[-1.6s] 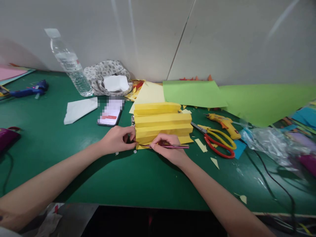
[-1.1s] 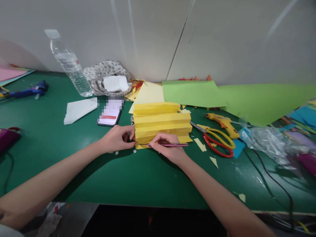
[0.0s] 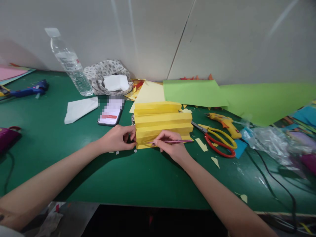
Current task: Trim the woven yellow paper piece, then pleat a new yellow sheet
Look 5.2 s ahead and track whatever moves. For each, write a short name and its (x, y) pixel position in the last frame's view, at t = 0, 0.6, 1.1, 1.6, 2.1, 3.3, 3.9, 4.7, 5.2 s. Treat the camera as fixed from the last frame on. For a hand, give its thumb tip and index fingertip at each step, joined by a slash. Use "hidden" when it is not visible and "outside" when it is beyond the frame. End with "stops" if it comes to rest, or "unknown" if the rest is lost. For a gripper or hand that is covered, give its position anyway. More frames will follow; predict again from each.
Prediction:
slim pink craft knife: (170, 142) (169, 142) (167, 146) (180, 138) (170, 137) (172, 136) (174, 138) (171, 140) (173, 139)
left hand: (135, 144)/(130, 140) (135, 144)/(130, 140) (134, 141)/(129, 138) (131, 137)/(126, 135) (135, 150)/(141, 146) (135, 148)/(141, 146) stops
right hand: (154, 141)/(157, 145) (153, 141)/(156, 144) (151, 144)/(153, 147) (163, 135)/(164, 139) (155, 135)/(159, 138) (160, 132)/(161, 130) (158, 134)/(157, 134) (154, 140)/(151, 138) (156, 137)/(152, 132)

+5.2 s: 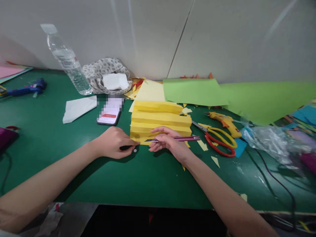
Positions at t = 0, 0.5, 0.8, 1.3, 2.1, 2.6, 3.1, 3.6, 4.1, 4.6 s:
left hand: (134, 147)/(139, 145) (133, 147)/(139, 145) (133, 147)/(139, 145) (133, 147)/(139, 145) (133, 147)/(139, 145) (133, 146)/(140, 145) (133, 146)/(139, 145) (132, 137)/(123, 129) (135, 141)/(127, 131) (136, 141)/(126, 135)
right hand: (156, 137)/(151, 132) (166, 125)/(155, 140) (169, 123)/(158, 139) (173, 124)/(158, 142) (185, 120)/(163, 140) (184, 120)/(169, 146) (153, 136)/(158, 136) (157, 136)/(162, 136) (155, 136)/(157, 139) (158, 138)/(157, 139)

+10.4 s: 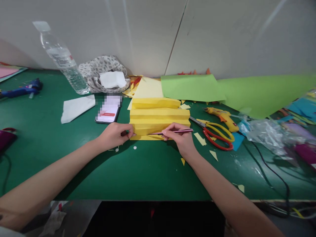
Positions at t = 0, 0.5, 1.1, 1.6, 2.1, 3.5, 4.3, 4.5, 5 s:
slim pink craft knife: (171, 132) (171, 132) (169, 131) (172, 131) (167, 132) (171, 132) (164, 133) (167, 133) (168, 133)
right hand: (162, 130)/(164, 133) (163, 130)/(165, 133) (159, 131)/(162, 133) (163, 130)/(166, 133) (158, 132)/(160, 134) (163, 131)/(165, 134) (156, 133)/(157, 134) (157, 133)/(160, 134) (159, 132)/(162, 135)

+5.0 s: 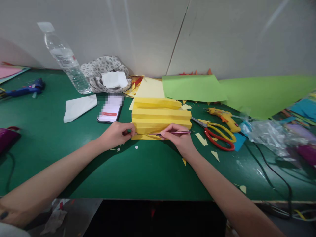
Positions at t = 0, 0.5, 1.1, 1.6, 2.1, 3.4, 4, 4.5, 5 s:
slim pink craft knife: (169, 133) (171, 133) (172, 133) (174, 132) (171, 133) (173, 132) (171, 132) (174, 131) (182, 125)
left hand: (129, 133)/(132, 136) (129, 133)/(132, 136) (129, 134)/(132, 136) (130, 133)/(133, 136) (130, 134)/(133, 136) (135, 133)/(135, 130) (139, 136)/(136, 129) (138, 136)/(136, 133) (134, 127)/(131, 127)
right hand: (161, 132)/(163, 135) (162, 132)/(164, 135) (163, 132)/(165, 134) (164, 130)/(167, 132) (162, 131)/(164, 134) (164, 131)/(166, 133) (163, 131)/(165, 133) (167, 129)/(169, 132) (178, 121)/(177, 122)

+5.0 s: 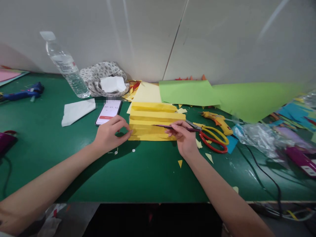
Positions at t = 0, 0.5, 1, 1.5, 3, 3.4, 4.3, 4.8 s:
slim pink craft knife: (177, 128) (182, 131) (172, 138) (163, 139) (171, 136) (164, 144) (168, 147) (158, 142)
left hand: (131, 130)/(129, 130) (147, 142)/(147, 140) (146, 138)/(147, 139) (147, 138)/(144, 134) (134, 117)/(129, 130) (141, 131)/(141, 119) (139, 136)/(143, 125) (140, 137)/(142, 123)
right hand: (173, 125)/(172, 126) (168, 129)/(173, 126) (161, 132)/(153, 126) (154, 136)/(157, 136) (166, 133)/(163, 132) (160, 144)/(155, 140) (159, 140)/(157, 129) (151, 137)/(145, 129)

